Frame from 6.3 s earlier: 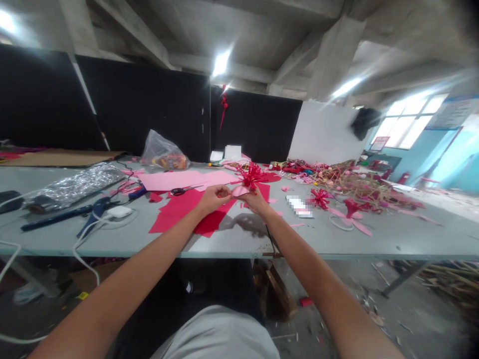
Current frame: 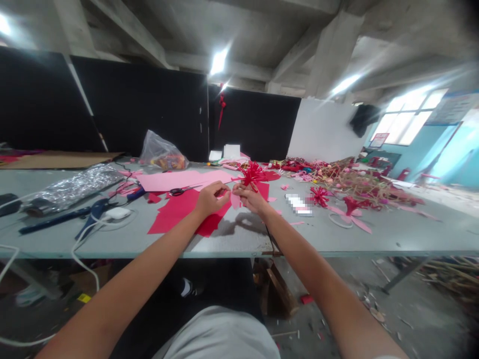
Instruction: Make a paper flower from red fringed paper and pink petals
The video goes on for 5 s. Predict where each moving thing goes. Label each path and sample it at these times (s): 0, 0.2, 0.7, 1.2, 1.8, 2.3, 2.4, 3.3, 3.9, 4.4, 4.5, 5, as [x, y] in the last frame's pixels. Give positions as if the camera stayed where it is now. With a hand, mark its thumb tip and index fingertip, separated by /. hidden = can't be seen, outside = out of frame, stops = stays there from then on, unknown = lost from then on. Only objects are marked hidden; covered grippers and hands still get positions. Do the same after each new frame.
red fringed paper flower: [251, 175] [250, 174] [250, 174] [249, 175] [249, 174] [249, 173] [249, 173] [249, 174] [253, 173] [266, 170] [266, 170] [260, 172]
pink paper petal piece: [235, 199] [235, 199] [235, 200] [236, 200] [236, 200] [232, 198] [232, 198] [232, 198] [224, 197] [232, 207] [233, 209] [237, 209]
left hand: [228, 193]/[230, 192] [228, 193]/[229, 194] [228, 194]/[229, 194] [229, 192]/[231, 194] [230, 191]/[227, 195] [230, 189]/[228, 193] [230, 189]/[228, 193] [229, 189]/[227, 192] [224, 194]/[221, 199] [229, 212]/[235, 212] [232, 214]/[236, 214] [237, 215]/[241, 215]
right hand: [234, 193]/[237, 190] [233, 193]/[237, 190] [233, 192]/[236, 190] [233, 192]/[237, 191] [233, 191]/[238, 190] [233, 190]/[237, 188] [233, 190]/[237, 188] [232, 192]/[237, 189] [238, 188]/[244, 185] [250, 181]/[257, 180] [249, 181]/[257, 180] [243, 185]/[252, 182]

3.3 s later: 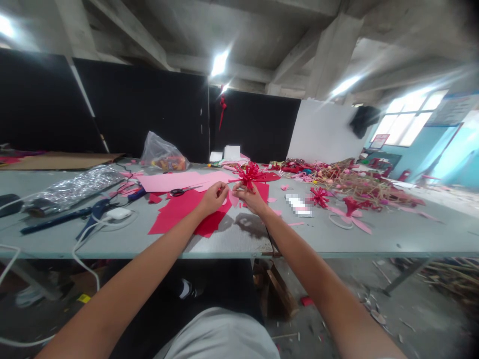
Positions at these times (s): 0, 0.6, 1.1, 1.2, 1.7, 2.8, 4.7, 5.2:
red fringed paper flower: [249, 175] [253, 174] [266, 171] [266, 171] [260, 173] [254, 174] [327, 175] [358, 190]
pink paper petal piece: [232, 198] [224, 198] [232, 208] [233, 210] [237, 210] [238, 200] hidden [109, 225]
left hand: [229, 189]/[227, 193] [224, 195]/[221, 199] [229, 213]/[235, 212] [232, 215]/[236, 215] [237, 215]/[241, 216] [236, 197]/[233, 194] unknown
right hand: [232, 193]/[237, 190] [238, 188]/[244, 186] [250, 182]/[257, 181] [249, 182]/[256, 180] [243, 186]/[252, 183] [238, 191]/[244, 186] [310, 184]/[311, 183] [339, 200]/[346, 202]

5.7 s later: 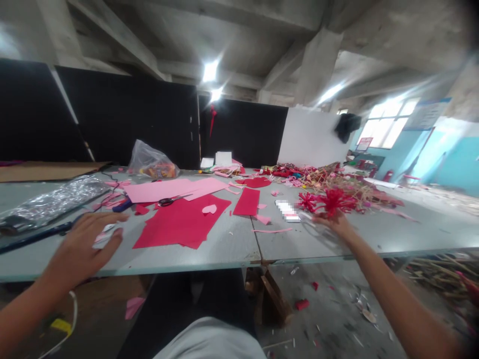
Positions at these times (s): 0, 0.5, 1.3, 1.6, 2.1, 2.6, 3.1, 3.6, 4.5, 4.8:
red fringed paper flower: [299, 185] [258, 176] [250, 181] [243, 183] [248, 181] [243, 181] [249, 181] [253, 181] [243, 183] [244, 183]
pink paper petal piece: [103, 239] [88, 241] stops
white tape roll: [279, 207] [231, 188] [227, 200] [225, 197] [231, 204] [223, 197] [229, 199] [234, 203] [227, 200] [227, 203]
left hand: [125, 231]/[135, 215] [235, 199]/[234, 193] [229, 205]/[231, 203] [229, 198]/[227, 200] [231, 209]/[231, 209] [226, 195]/[221, 187] [232, 208]/[229, 189] [235, 213]/[232, 216] [229, 197]/[228, 197] [229, 201]/[226, 199]

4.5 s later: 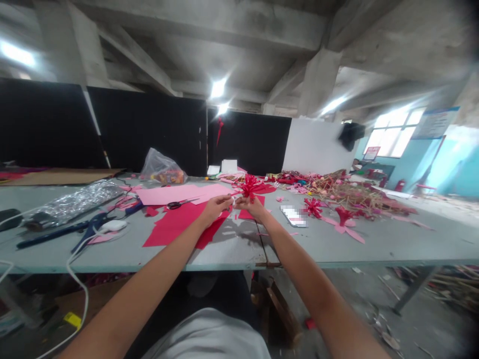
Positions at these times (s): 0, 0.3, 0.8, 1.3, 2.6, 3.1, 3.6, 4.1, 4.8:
red fringed paper flower: [249, 186] [249, 186] [258, 186] [255, 186] stops
left hand: [235, 200]/[234, 201] [235, 204]/[232, 202] [237, 214]/[237, 213] [239, 210]/[238, 213] [239, 216]/[238, 214] [238, 210]/[236, 213] [239, 214]/[237, 211] [239, 213]/[239, 211] [235, 207]/[233, 215]
right hand: [234, 206]/[237, 205] [237, 202]/[239, 203] [244, 192]/[245, 194] [238, 201]/[242, 199] [242, 194]/[245, 196] [238, 201]/[242, 198] [241, 197]/[242, 197] [241, 195]/[245, 195] [239, 198]/[241, 198]

